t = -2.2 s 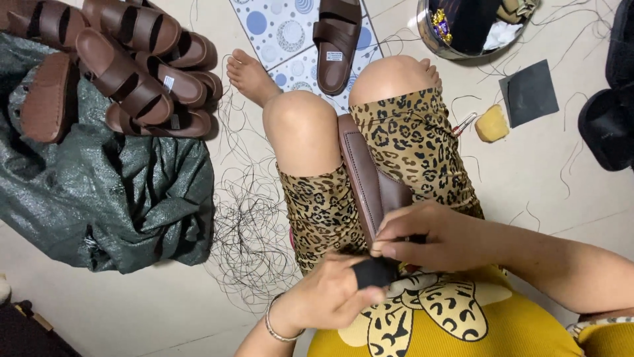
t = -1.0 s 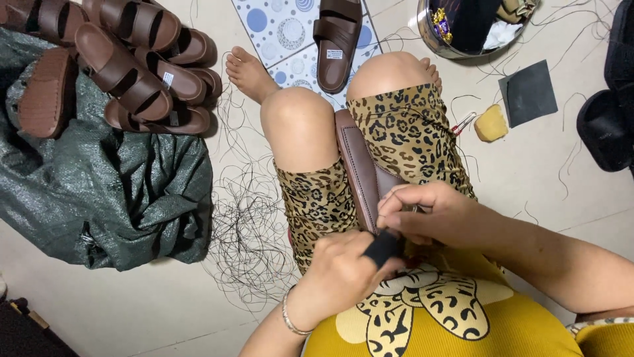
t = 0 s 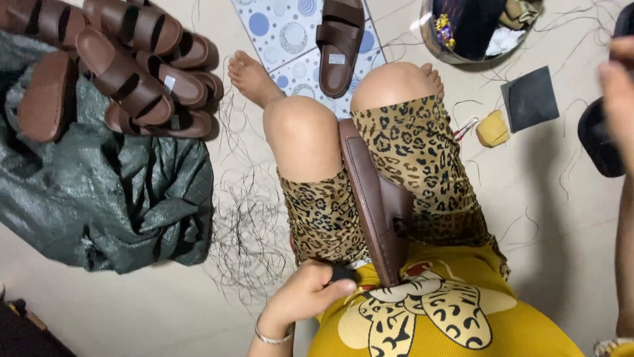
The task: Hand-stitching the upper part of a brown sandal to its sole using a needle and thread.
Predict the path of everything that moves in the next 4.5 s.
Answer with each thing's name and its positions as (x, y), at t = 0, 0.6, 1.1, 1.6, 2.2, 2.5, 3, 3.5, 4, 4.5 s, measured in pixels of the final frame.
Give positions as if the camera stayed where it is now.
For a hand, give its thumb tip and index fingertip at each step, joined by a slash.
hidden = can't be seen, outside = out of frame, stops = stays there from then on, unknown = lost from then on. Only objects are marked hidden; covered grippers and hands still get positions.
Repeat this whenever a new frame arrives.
brown sandal with black stitching: (376, 198) (376, 198) (376, 198) (372, 195) (359, 185) (368, 181) (366, 193) (366, 190) (365, 186) (367, 182)
stitching awl: (417, 234) (432, 230) (436, 204) (461, 204) (402, 209) (402, 213) (408, 224) (402, 223) stops
black stitching thread: (378, 243) (400, 224) (392, 226) (396, 215) (394, 220) (393, 223) (391, 227) hidden hidden hidden
left hand: (352, 277)/(339, 296) (297, 191)/(303, 169) (241, 176)/(260, 179) (406, 252)/(339, 187) (383, 241)/(347, 204) (385, 239)/(349, 197) (367, 256)/(345, 196) (371, 254)/(341, 180) (371, 253)/(342, 181) (380, 250)/(345, 182)

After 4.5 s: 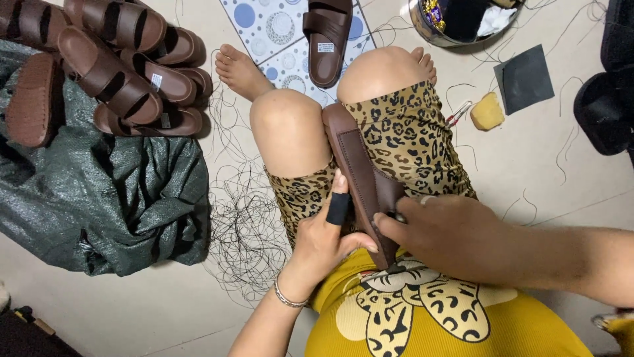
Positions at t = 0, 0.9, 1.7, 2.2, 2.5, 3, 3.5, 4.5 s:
stitching awl: (398, 218) (465, 204) (415, 205) (400, 247) hidden hidden hidden (413, 213)
black stitching thread: hidden (341, 226) (391, 196) (356, 256) (376, 227) (396, 220) (393, 211) hidden
left hand: (379, 247)/(341, 181) (338, 237)/(336, 223) (382, 245)/(383, 258) (341, 311)/(348, 315) (341, 243)/(337, 241) (308, 196)/(313, 180) (213, 162)/(229, 167) (379, 241)/(338, 171)
right hand: (410, 238)/(386, 222) (473, 228)/(434, 197) (388, 220)/(390, 229) (376, 248)/(360, 248) (515, 99)/(519, 96) (431, 248)/(423, 247) (455, 156)/(446, 140) (440, 235)/(387, 212)

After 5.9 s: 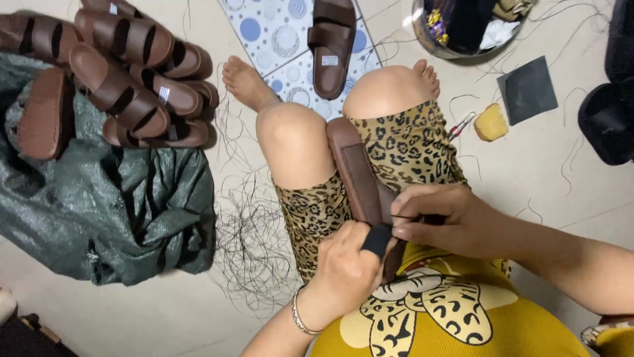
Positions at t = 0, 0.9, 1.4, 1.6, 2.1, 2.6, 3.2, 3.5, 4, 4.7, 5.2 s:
stitching awl: (420, 218) hidden hidden hidden (402, 222) (404, 219) (382, 224) (462, 202) (459, 161) (410, 215) (386, 223)
black stitching thread: (394, 220) (389, 229) (394, 227) (396, 227) (351, 224) (349, 226) (347, 229) (346, 219) (389, 226) (367, 228) (350, 230)
left hand: (391, 240)/(374, 247) (321, 269)/(347, 260) (208, 161)/(234, 165) (211, 166)/(228, 178) (369, 253)/(340, 190) (378, 247)/(338, 185) (336, 241)/(345, 242) (338, 230)/(339, 224) (332, 242)/(324, 218) (372, 248)/(343, 188) (333, 258)/(335, 251)
right hand: (399, 233)/(397, 233) (456, 203)/(442, 186) (427, 210)/(422, 249) (442, 164)/(436, 169) (430, 235)/(388, 219) (430, 240)/(385, 222) (402, 236)/(379, 211) (501, 213)/(436, 187) (449, 186)/(427, 148) (440, 238)/(386, 217) (401, 239)/(379, 213)

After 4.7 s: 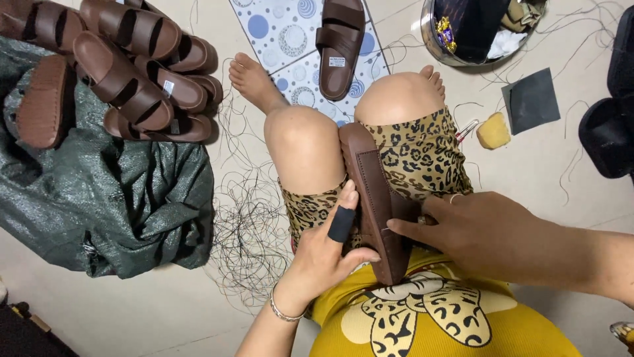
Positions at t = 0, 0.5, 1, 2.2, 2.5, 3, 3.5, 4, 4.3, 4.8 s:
stitching awl: (416, 222) (393, 230) hidden (413, 248) (423, 244) (437, 238) (426, 227) (414, 215) (416, 216) (424, 218)
black stitching thread: (375, 235) (359, 237) hidden hidden hidden (403, 232) (406, 228) (361, 225) stops
left hand: (379, 255)/(353, 195) (342, 264)/(343, 257) (344, 238)/(338, 215) (342, 286)/(340, 287) (333, 239)/(330, 228) (291, 209)/(300, 191) (221, 159)/(233, 167) (378, 249)/(347, 183) (380, 250)/(347, 181) (388, 246)/(352, 182)
right hand: (445, 247)/(393, 224) (407, 246)/(386, 220) (515, 226)/(456, 202) (389, 255)/(372, 253) (527, 109)/(520, 96) (446, 245)/(438, 242) (458, 162)/(461, 165) (431, 227)/(399, 211) (433, 226)/(398, 215) (454, 239)/(398, 213)

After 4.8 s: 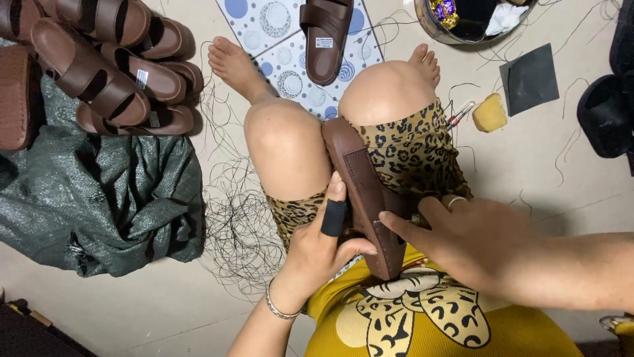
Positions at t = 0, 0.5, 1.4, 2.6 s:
stitching awl: (414, 218) (381, 222) (438, 233) hidden
black stitching thread: (350, 232) (354, 232) (380, 239) (375, 236)
left hand: (376, 250)/(337, 187) (361, 249)/(331, 209) (314, 243)/(302, 232) (384, 268)/(372, 270)
right hand: (445, 240)/(387, 214) (405, 244)/(387, 233) (413, 246)/(431, 255) (389, 237)/(369, 238)

